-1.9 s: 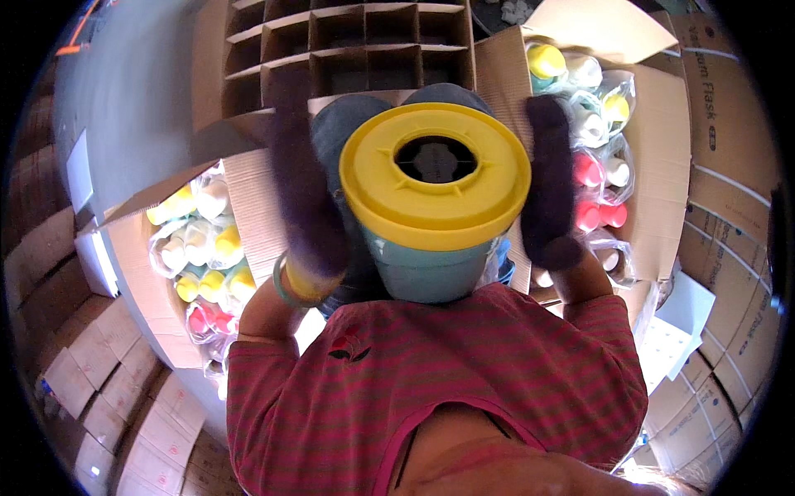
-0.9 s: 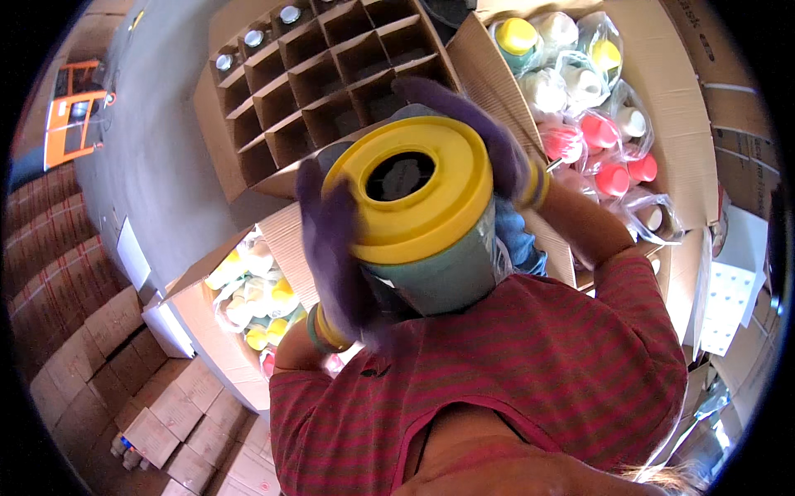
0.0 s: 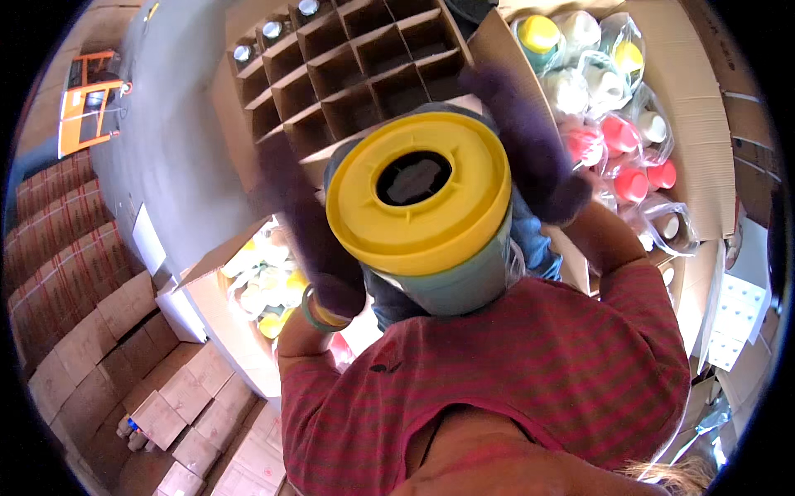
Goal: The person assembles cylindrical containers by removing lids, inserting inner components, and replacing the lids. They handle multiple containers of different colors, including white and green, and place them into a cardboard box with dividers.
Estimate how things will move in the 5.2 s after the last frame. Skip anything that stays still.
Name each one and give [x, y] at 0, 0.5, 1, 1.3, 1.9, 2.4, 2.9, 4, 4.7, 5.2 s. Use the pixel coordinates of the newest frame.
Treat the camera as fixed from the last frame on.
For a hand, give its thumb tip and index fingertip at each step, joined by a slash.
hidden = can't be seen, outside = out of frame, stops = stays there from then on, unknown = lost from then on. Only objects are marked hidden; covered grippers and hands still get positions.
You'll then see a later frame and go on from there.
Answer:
green flask body: [441, 267] [448, 271] [446, 267] [444, 266] [433, 218] [433, 218] [433, 218] [466, 239] [477, 250] [482, 259]
yellow round base lid: [417, 190] [427, 191] [423, 185] [421, 183] [325, 80] [338, 111] [320, 106] stops
silver glass flask liner: hidden hidden hidden hidden hidden outside outside [453, 215] [472, 231] [490, 244]
left hand: [302, 199]/[298, 167] [299, 198]/[288, 165] [311, 197]/[291, 162] [311, 185]/[287, 151] [289, 91]/[305, 82] [311, 117]/[315, 122] [310, 66]/[307, 49] [442, 296]/[372, 147] [454, 305]/[410, 143] [456, 321]/[429, 155]
right hand: [482, 123]/[449, 91] [482, 112]/[438, 107] [522, 164]/[453, 104] [477, 76]/[429, 80] [359, 21]/[361, 35] outside outside [499, 233]/[410, 162] [499, 289]/[471, 192] [532, 247]/[451, 220]

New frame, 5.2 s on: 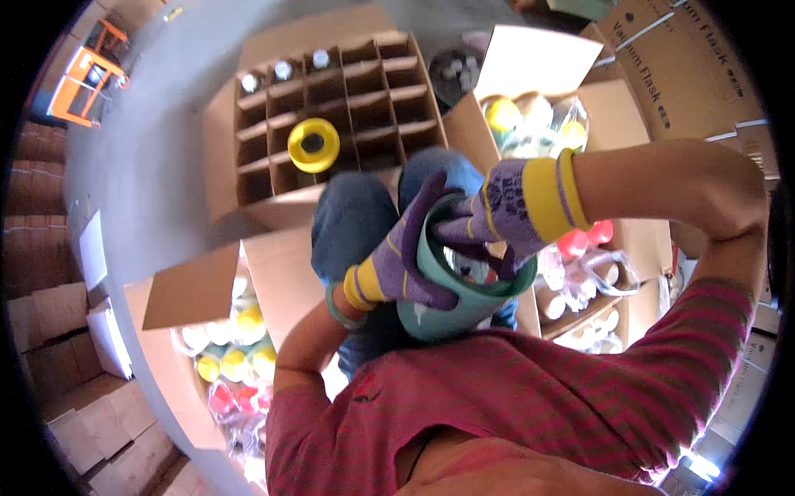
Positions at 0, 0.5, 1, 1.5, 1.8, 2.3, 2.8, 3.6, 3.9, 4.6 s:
green flask body: [462, 275] [474, 277] [443, 244] stops
yellow round base lid: [313, 145] [313, 145] [313, 145] [315, 148] [359, 90] [348, 107] [341, 108] [341, 109] [342, 108] [364, 104]
silver glass flask liner: [472, 258] [485, 278] [466, 264] [459, 245] [442, 243] stops
left hand: [449, 318]/[438, 172] [462, 329]/[463, 189] [358, 145]/[347, 108] [326, 154]/[315, 131] [342, 107]/[348, 100] [355, 127]/[342, 104] [344, 126]/[338, 110] [325, 120]/[335, 109] [339, 124]/[341, 110] [359, 128]/[352, 105]
right hand: [510, 254]/[444, 233] [497, 267]/[464, 247] [493, 270]/[448, 246] [482, 262]/[435, 231] [402, 151]/[367, 104] [382, 93]/[365, 79] [357, 128]/[352, 91] [357, 128]/[353, 97] [357, 128]/[351, 95] [373, 122]/[359, 63]

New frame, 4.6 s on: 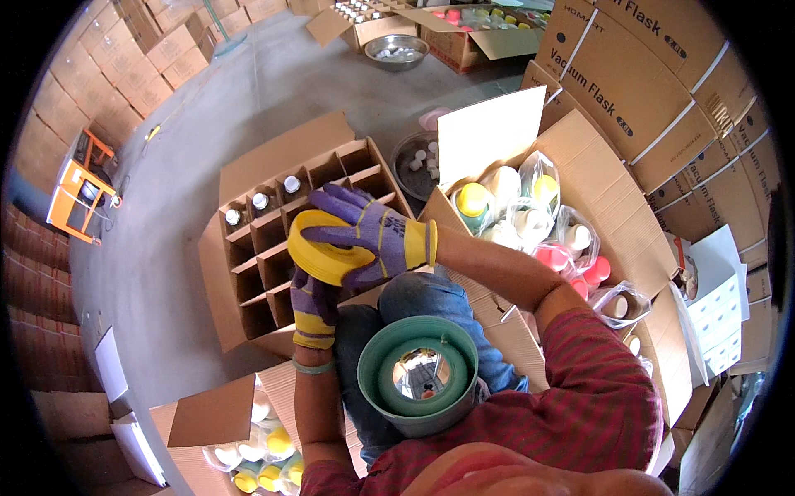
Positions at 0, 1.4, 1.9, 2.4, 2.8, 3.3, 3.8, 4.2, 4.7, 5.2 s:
green flask body: [419, 374] [419, 374] [419, 374] [419, 374] [419, 374] [419, 374] [419, 374] [433, 398] [421, 387] [410, 400]
yellow round base lid: [329, 248] [322, 236] [338, 237] [327, 245] [349, 242] [395, 282] [404, 364] [419, 348] [400, 334] [378, 348]
left hand: [333, 267]/[321, 246] [327, 255]/[313, 231] [339, 260]/[316, 224] [335, 261]/[308, 229] [356, 264]/[327, 224] [277, 282]/[274, 245] [344, 344]/[389, 318] [375, 344]/[386, 310] [362, 351]/[370, 316] [332, 334]/[341, 305]
right hand: [338, 271]/[311, 217] [335, 270]/[313, 204] [332, 247]/[331, 216] [344, 274]/[320, 207] [358, 197]/[329, 214] [468, 274]/[430, 243] [489, 379]/[427, 346] [476, 308]/[418, 312] [433, 300]/[402, 307] [436, 308]/[393, 321]

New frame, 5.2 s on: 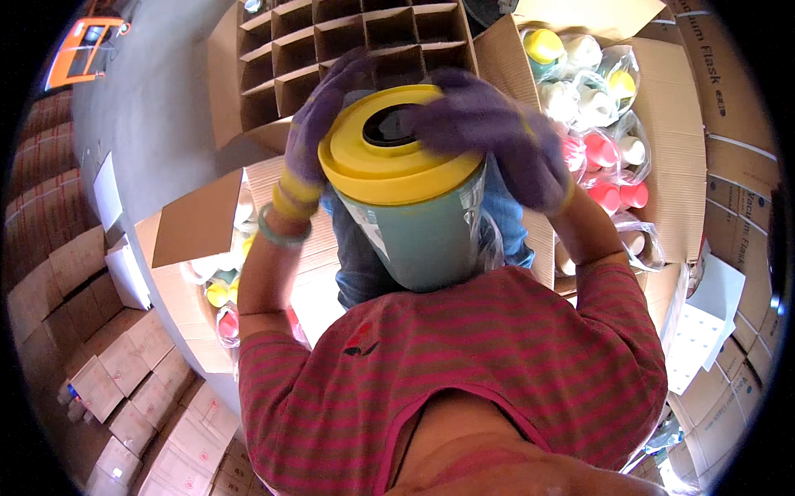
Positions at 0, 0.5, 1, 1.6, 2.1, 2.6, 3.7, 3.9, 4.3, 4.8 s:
green flask body: [416, 223] [422, 226] [418, 232] [424, 222] [445, 223] [462, 252] [457, 339] [462, 344] [467, 332] [473, 331]
yellow round base lid: [400, 140] [410, 146] [403, 148] [415, 139] [445, 146] [477, 180] [506, 294] [508, 295] [529, 282] [539, 288]
left hand: [343, 109]/[366, 79] [333, 128]/[336, 86] [356, 116]/[363, 66] [343, 99]/[364, 53] [393, 135]/[382, 49] [426, 178]/[416, 87] [465, 284]/[494, 203] [469, 292]/[508, 219] [500, 270]/[543, 190] [515, 269]/[572, 218]
right hand: [502, 110]/[433, 108] [503, 136]/[434, 110] [478, 131]/[438, 127] [473, 124]/[430, 104] [456, 127]/[423, 104] [503, 173]/[467, 140] [543, 267]/[515, 230] [544, 251]/[525, 213] [534, 232]/[564, 222] [556, 251]/[550, 226]

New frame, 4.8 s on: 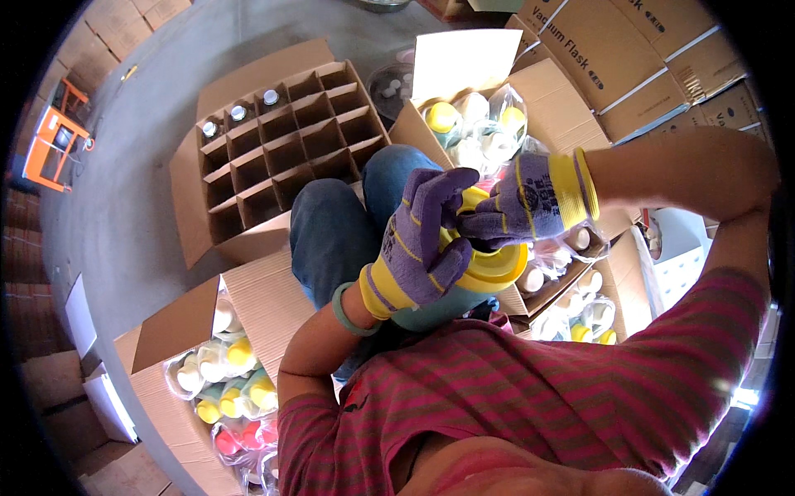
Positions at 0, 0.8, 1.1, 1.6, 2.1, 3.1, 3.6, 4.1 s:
green flask body: [447, 291] [459, 274] [447, 277] [451, 269] [446, 263] [395, 246] [395, 246] [343, 212]
yellow round base lid: [481, 242] [492, 219] [464, 229] [451, 237] [423, 228] [377, 192] [377, 192] [322, 140]
clear plastic bag: [459, 279] [459, 279] [459, 279] [459, 279] [459, 279] [357, 120] [377, 183] [349, 198]
left hand: [459, 244]/[471, 178] [468, 204]/[471, 149] [440, 223]/[444, 156] [420, 244]/[409, 167] [382, 209]/[368, 154] [339, 115]/[331, 85] [326, 253]/[327, 236] [378, 315]/[338, 282]
right hand: [489, 232]/[479, 223] [482, 210]/[481, 200] [482, 213]/[461, 200] [478, 222]/[457, 197] [473, 211]/[455, 179] [396, 71]/[393, 63] [459, 216]/[451, 215] [396, 276]/[385, 258]

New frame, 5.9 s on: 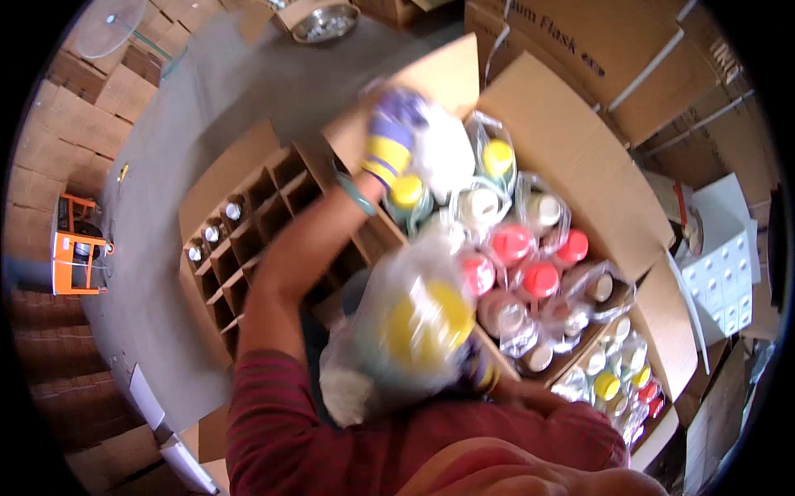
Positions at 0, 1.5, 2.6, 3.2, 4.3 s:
green flask body: [400, 332] [436, 176] stops
clear plastic bag: [391, 329] [439, 168] stops
white flask: [437, 151] [251, 386] [346, 373] [347, 383] [331, 397]
clear plastic bag: [435, 143] [260, 412] [295, 386] [273, 389] [311, 430]
left hand: [404, 118]/[407, 105] [247, 455]/[175, 443] [313, 399]/[290, 377] [276, 380]/[244, 372] [254, 403]/[249, 376]
right hand: [435, 359]/[433, 337] [321, 412]/[301, 357] [359, 464]/[317, 472] [299, 364]/[282, 343] [272, 360]/[265, 367]

